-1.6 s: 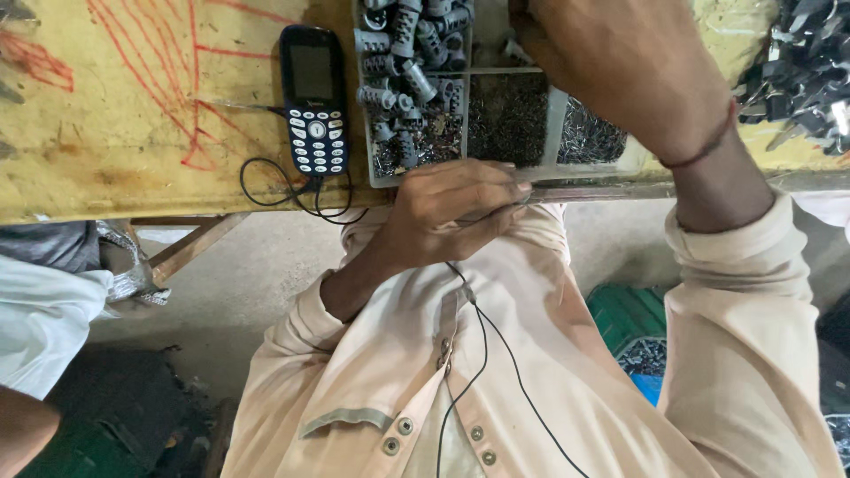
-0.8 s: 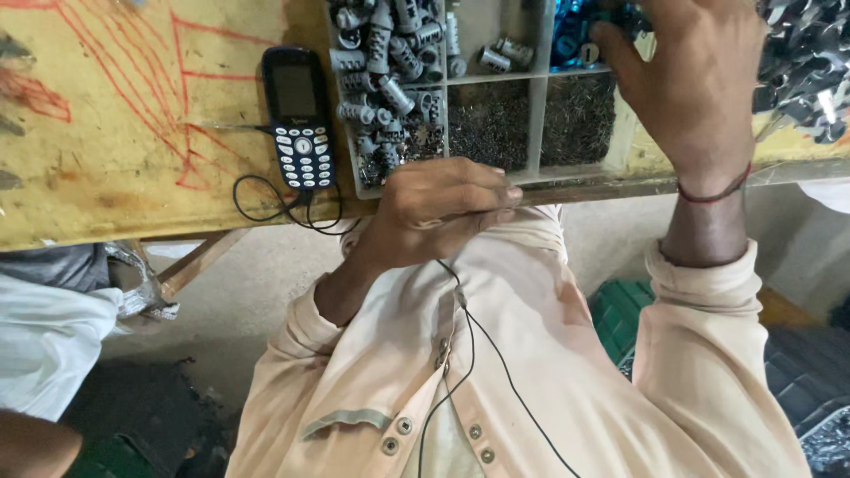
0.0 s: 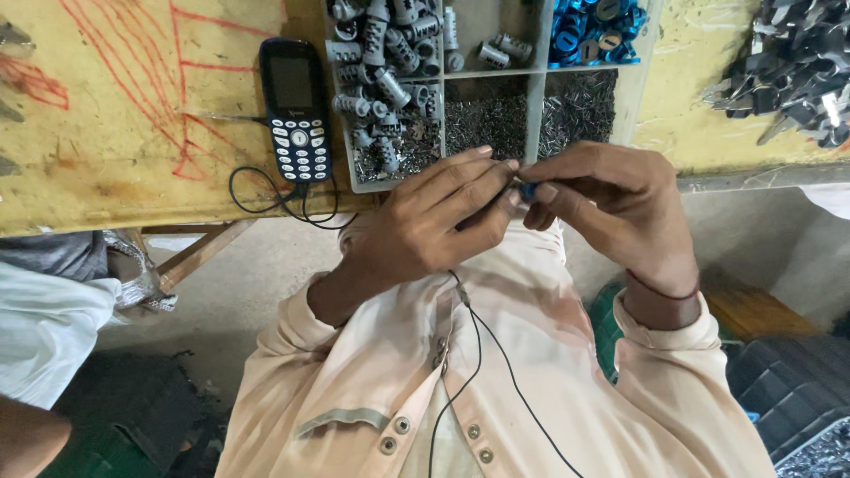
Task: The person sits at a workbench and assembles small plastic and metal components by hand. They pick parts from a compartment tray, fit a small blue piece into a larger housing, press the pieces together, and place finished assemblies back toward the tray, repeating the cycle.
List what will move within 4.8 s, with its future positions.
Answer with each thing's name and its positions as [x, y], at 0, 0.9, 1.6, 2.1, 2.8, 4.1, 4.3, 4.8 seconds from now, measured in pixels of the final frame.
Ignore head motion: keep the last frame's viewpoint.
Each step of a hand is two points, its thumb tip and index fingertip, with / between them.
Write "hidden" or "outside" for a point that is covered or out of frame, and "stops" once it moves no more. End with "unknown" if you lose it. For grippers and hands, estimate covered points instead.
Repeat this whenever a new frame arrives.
grey lock cylinder: [511, 190] [506, 205] [513, 199] [506, 218] [690, 34] stops
blue lock cap: [527, 191] [520, 209] [526, 201] [518, 220] [691, 51] stops
black-headed keys on ring: hidden hidden [575, 193] [541, 222] [693, 81] stops
tiny metal lock shutter: hidden hidden hidden hidden hidden [470, 180] [500, 177] [513, 187]
left hand: [500, 209]/[497, 202] [523, 213]/[531, 187] [519, 203]/[534, 172] [505, 229]/[523, 201] [422, 160]/[412, 157] [462, 190]/[465, 166] [488, 184]/[494, 164] [500, 189]/[513, 173]
right hand: [546, 192]/[537, 177] [721, 103]/[739, 81] [579, 186]/[577, 153] [545, 223]/[535, 177] [600, 112]/[603, 93] [535, 151]/[530, 144] [530, 175]/[519, 173] [526, 184]/[512, 181]

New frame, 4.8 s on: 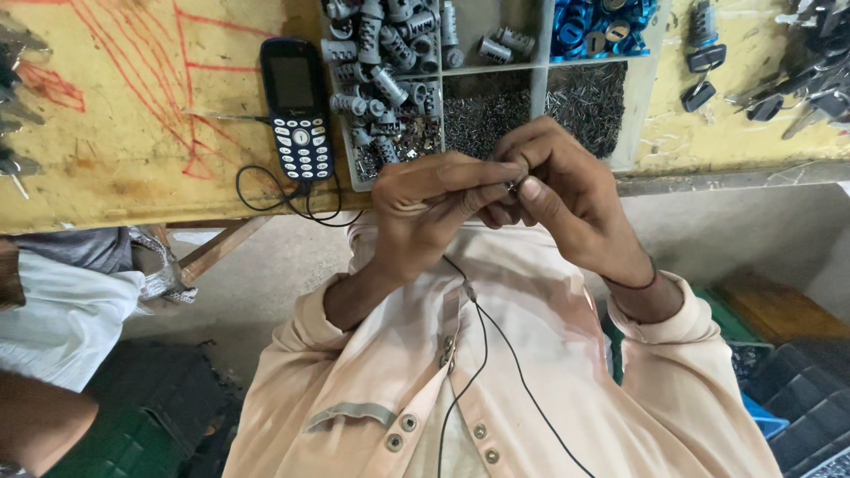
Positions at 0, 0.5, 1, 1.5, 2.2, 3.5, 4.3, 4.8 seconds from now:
grey lock cylinder: [515, 41] [515, 41] [515, 41] [515, 41] [515, 41] [515, 41] [515, 41] [522, 113]
tiny metal lock shutter: [511, 186] [508, 183] [502, 182] [499, 183] [506, 190] [512, 205] [481, 213] [478, 192]
left hand: [498, 188]/[510, 172] [496, 192]/[502, 175] [494, 187]/[496, 176] [490, 188]/[493, 179] [490, 190]/[499, 180] [497, 209]/[503, 195] [472, 213]/[478, 202] [465, 195]/[470, 183]
right hand: [526, 183]/[512, 179] [519, 177]/[535, 136] [565, 133]/[584, 119] [577, 121]/[589, 112] [514, 200]/[525, 187] [530, 202]/[530, 194] [512, 148]/[508, 124] [535, 40]/[542, 17]

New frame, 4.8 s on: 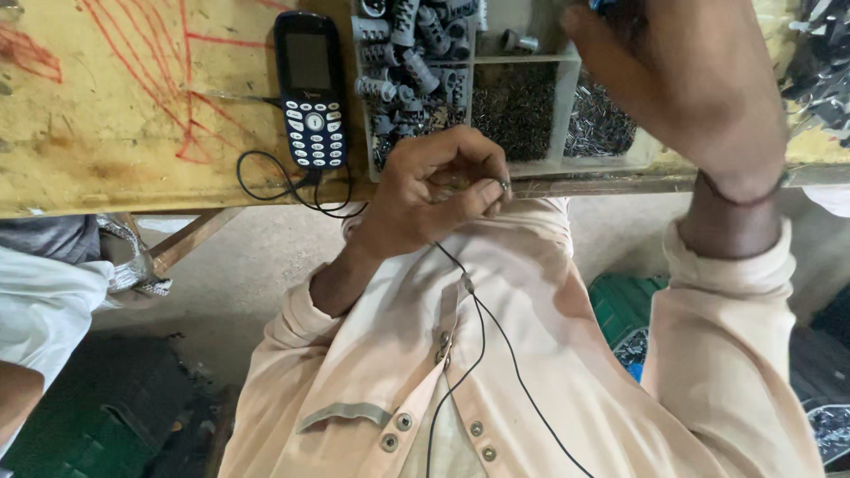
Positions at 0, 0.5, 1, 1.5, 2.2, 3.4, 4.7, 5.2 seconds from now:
grey lock cylinder: [727, 28] [727, 28] [727, 28] [727, 28] [727, 28] [727, 28] [546, 195] [526, 191]
grey lock cylinder: [549, 108] [549, 170] [548, 167] [532, 191] [530, 181] [552, 214] hidden hidden
blue lock cap: hidden hidden hidden hidden [660, 73] [571, 215] [568, 201] [548, 189]
black-headed keys on ring: hidden hidden hidden hidden hidden hidden [586, 179] [549, 152]
tiny metal lock shutter: [505, 187] [527, 198] [526, 184] hidden hidden hidden hidden hidden
left hand: [492, 190]/[496, 177] [514, 196]/[517, 189] [518, 188]/[512, 185] [531, 204]/[531, 183] [523, 193]/[533, 176] [563, 218]/[568, 199] [544, 208]/[554, 184] [543, 200]/[534, 174]
right hand: [577, 33]/[587, 9] [552, 182]/[560, 149] [566, 185]/[539, 164] [546, 219]/[549, 170] [656, 102]/[664, 71] [552, 215]/[578, 166] [583, 194]/[624, 183] [517, 228]/[585, 174]

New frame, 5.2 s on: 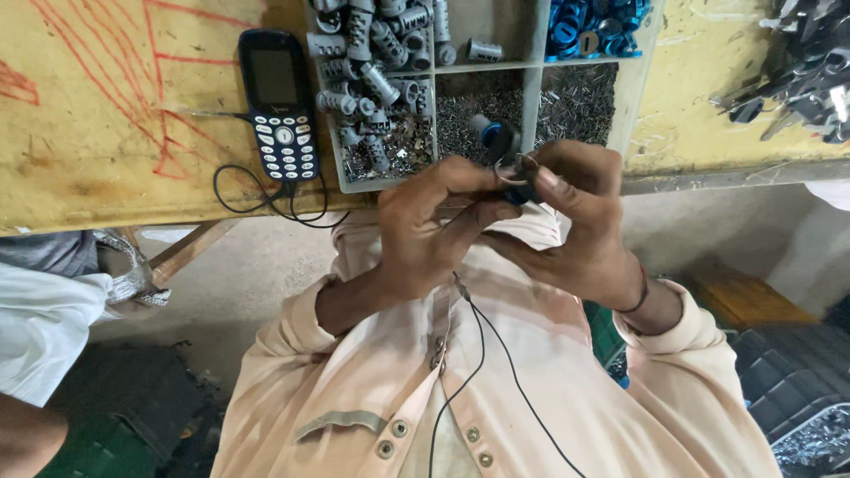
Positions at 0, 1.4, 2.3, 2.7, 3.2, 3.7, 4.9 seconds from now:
tiny metal lock shutter: hidden hidden [495, 172] [490, 180] [489, 194] [490, 193] [500, 201]
left hand: [511, 206]/[500, 181] [426, 165]/[425, 141] [479, 182]/[488, 161] [482, 185]/[482, 163] [479, 199]/[480, 187] [482, 197]/[481, 183] [483, 204]/[493, 189]
right hand: [489, 234]/[543, 182] [507, 139]/[516, 141] [518, 165]/[501, 171] [501, 176]/[517, 171] [562, 139]/[582, 128] [558, 135]/[577, 122] [514, 209]/[522, 196]

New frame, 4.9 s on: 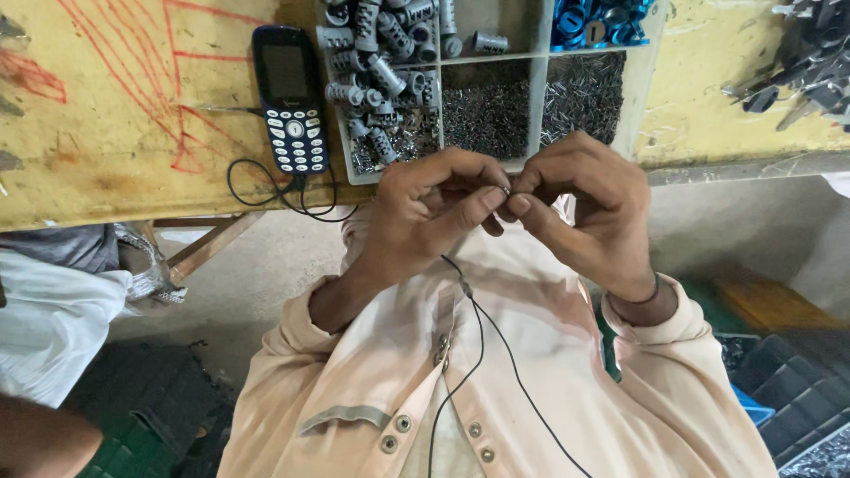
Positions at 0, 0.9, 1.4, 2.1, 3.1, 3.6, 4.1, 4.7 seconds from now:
grey lock cylinder: [491, 42] [491, 42] [491, 42] [491, 42] [491, 42] [489, 34] [487, 26] [500, 171]
tiny metal lock shutter: [506, 191] [491, 202] [488, 190] [489, 196] [487, 190] [493, 202] [488, 192] [494, 186]
left hand: [489, 194]/[499, 180] [479, 205]/[483, 196] [477, 191]/[478, 184] [479, 198]/[481, 188] [474, 192]/[480, 183] [483, 201]/[484, 192] [478, 193]/[481, 186] [485, 193]/[473, 193]
right hand: [521, 200]/[529, 186] [676, 138]/[667, 125] [561, 29]/[552, 21] [601, 101]/[609, 95] [540, 48]/[543, 36] [513, 48]/[516, 30] [533, 64]/[515, 33] [514, 176]/[492, 141]

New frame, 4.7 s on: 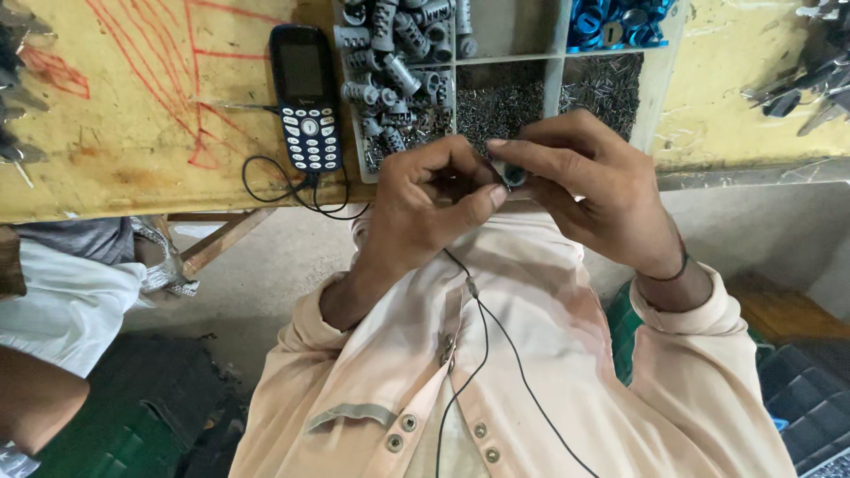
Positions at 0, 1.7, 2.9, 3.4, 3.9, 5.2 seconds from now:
grey lock cylinder: [513, 173] [507, 172] [526, 202] [503, 171] [505, 167] [707, 48]
blue lock cap: hidden hidden hidden [519, 172] [520, 168] [721, 64]
left hand: [497, 194]/[485, 194] [506, 180]/[507, 168] [522, 215]/[545, 177] [504, 177]/[526, 149] [514, 177]/[525, 147] [441, 159]/[428, 152]
right hand: [526, 178]/[505, 142] outside [528, 200]/[552, 165] outside outside [678, 68]/[694, 58]

